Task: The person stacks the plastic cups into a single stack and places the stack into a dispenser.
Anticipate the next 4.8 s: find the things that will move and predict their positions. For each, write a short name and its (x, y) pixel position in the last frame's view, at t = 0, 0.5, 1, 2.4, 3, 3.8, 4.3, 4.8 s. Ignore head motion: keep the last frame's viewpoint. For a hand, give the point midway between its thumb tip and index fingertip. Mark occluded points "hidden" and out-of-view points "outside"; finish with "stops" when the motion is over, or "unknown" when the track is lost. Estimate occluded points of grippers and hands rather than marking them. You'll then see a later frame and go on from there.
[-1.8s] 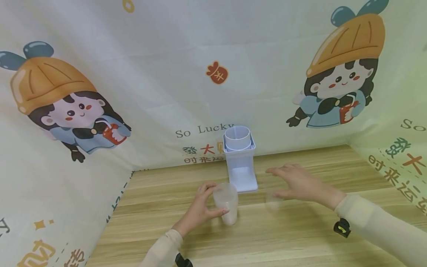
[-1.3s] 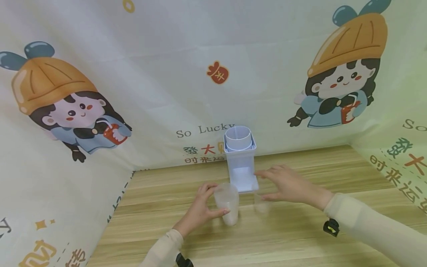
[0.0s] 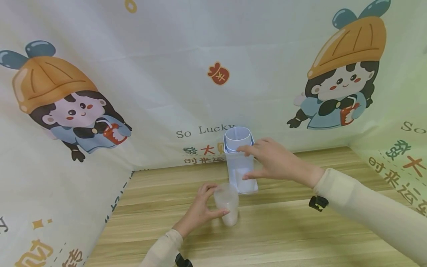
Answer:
single clear plastic cup: (245, 174) (237, 172) (227, 176) (221, 179) (223, 188) (226, 196) (227, 197) hidden
right hand: (234, 162) (227, 161) (218, 164) (210, 168) (212, 178) (215, 186) (216, 187) (221, 186)

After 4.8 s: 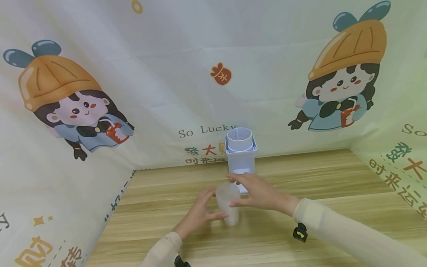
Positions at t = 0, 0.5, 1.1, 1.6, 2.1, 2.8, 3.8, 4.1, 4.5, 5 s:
stack of translucent plastic cups: (229, 204) (229, 203) (233, 190) (235, 175) (237, 154) (238, 129) (238, 117) (238, 121) (239, 126) (239, 128)
left hand: (219, 197) (221, 198) (224, 186) (227, 172) (229, 153) (227, 125) (230, 116) (229, 120) (229, 124) (230, 126)
right hand: (222, 185) (226, 188) (231, 175) (233, 161) (233, 142) (233, 115) (233, 106) (234, 110) (235, 115) (235, 118)

